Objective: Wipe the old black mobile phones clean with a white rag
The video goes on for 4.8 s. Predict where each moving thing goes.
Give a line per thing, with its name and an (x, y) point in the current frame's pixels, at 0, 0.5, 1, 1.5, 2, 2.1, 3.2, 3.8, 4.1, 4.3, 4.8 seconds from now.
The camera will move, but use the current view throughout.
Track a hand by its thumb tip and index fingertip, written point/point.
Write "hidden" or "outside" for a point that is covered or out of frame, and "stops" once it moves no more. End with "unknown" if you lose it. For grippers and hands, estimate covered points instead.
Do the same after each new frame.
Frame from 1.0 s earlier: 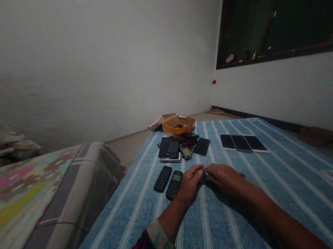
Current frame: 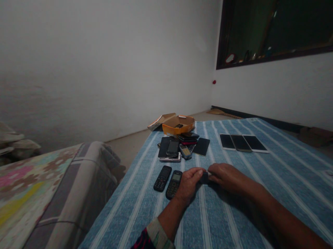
white rag: (210, 174) (205, 173) (206, 174) (208, 177) hidden hidden (205, 175) (213, 178) (216, 179) (214, 178) (206, 175)
right hand: (211, 177)/(211, 180) (207, 176)/(202, 175) (207, 178)/(202, 176) (210, 178)/(203, 179) (204, 176)/(199, 176) (203, 176)/(200, 176) (207, 177)/(202, 177) (216, 179)/(218, 185) (218, 179)/(221, 186) (217, 179)/(217, 185) (210, 177)/(208, 181)

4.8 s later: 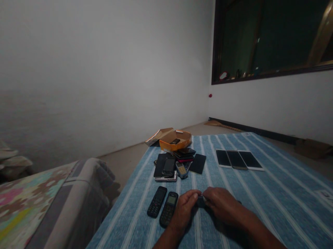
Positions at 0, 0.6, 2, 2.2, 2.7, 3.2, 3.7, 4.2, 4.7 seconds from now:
dark smartphone: (216, 203) (219, 195) hidden hidden (220, 197) stops
white rag: (204, 198) (208, 188) (208, 192) (206, 193) (204, 192) (205, 193) (210, 194) (205, 193) (209, 193)
left hand: (199, 193)/(203, 195) (201, 183)/(209, 187) (203, 186)/(208, 187) (203, 186)/(208, 187) (202, 186)/(207, 185) (202, 187)/(207, 187) stops
right hand: (208, 200)/(206, 205) (215, 192)/(209, 195) (205, 197)/(202, 194) (206, 195)/(201, 195) (203, 195)/(197, 193) (203, 194)/(199, 194) (210, 196)/(208, 199) (206, 195)/(202, 194) (209, 195)/(209, 200)

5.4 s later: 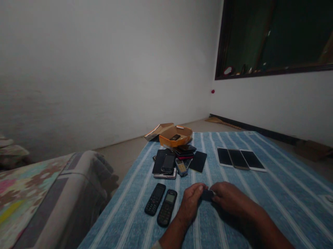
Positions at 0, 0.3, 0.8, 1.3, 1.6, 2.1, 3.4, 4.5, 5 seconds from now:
white rag: (214, 194) (209, 193) (208, 192) (212, 193) (214, 194) (219, 195) (214, 197) (225, 200) (238, 202)
right hand: (216, 197)/(213, 200) (210, 195)/(204, 195) (208, 196)/(207, 197) (211, 196)/(208, 197) (206, 194)/(202, 193) (220, 202)/(220, 204) (217, 203)/(216, 201) (224, 204)/(227, 208) (234, 208)/(237, 212)

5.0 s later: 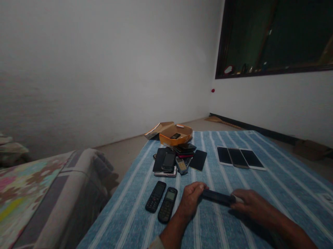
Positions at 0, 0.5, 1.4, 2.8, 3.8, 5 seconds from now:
white rag: (237, 199) (250, 200) hidden (221, 199) (207, 189) (205, 189)
right hand: (233, 206)/(236, 209) (250, 206)/(255, 213) (223, 190)/(228, 201) (221, 189)/(226, 198) (202, 194)/(201, 172) (206, 189)/(206, 191)

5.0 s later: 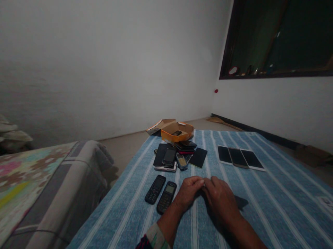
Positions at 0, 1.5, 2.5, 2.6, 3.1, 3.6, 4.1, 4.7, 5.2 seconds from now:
white rag: (204, 185) (225, 192) (206, 186) (206, 186) (208, 186) (212, 193) (208, 192) (205, 186) (204, 185)
left hand: (205, 181)/(207, 186) (205, 180)/(208, 182) (207, 182)/(210, 180) (206, 182)/(209, 182) (207, 182)/(209, 185) (206, 182)/(208, 185) (207, 182)/(209, 184) (206, 181)/(210, 184) (194, 170)/(196, 170)
right hand: (205, 185)/(204, 187) (228, 196)/(223, 198) (206, 186)/(201, 184) (207, 187)/(201, 186) (207, 188)/(204, 190) (211, 184)/(211, 194) (208, 185)/(205, 186) (206, 186)/(204, 187) (206, 186)/(204, 190)

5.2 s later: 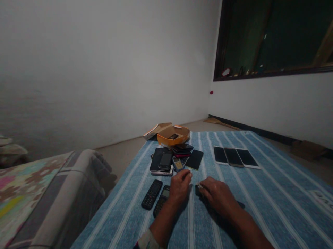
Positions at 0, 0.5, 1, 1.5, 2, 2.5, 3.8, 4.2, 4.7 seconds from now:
red and black phone: (182, 155) (182, 155) (182, 155) (182, 153) (179, 153) (176, 153) (165, 159) (164, 162) (162, 160)
left hand: (190, 173)/(192, 173) (179, 157)/(173, 148) (180, 156)/(173, 144) (178, 153)/(176, 147) unknown

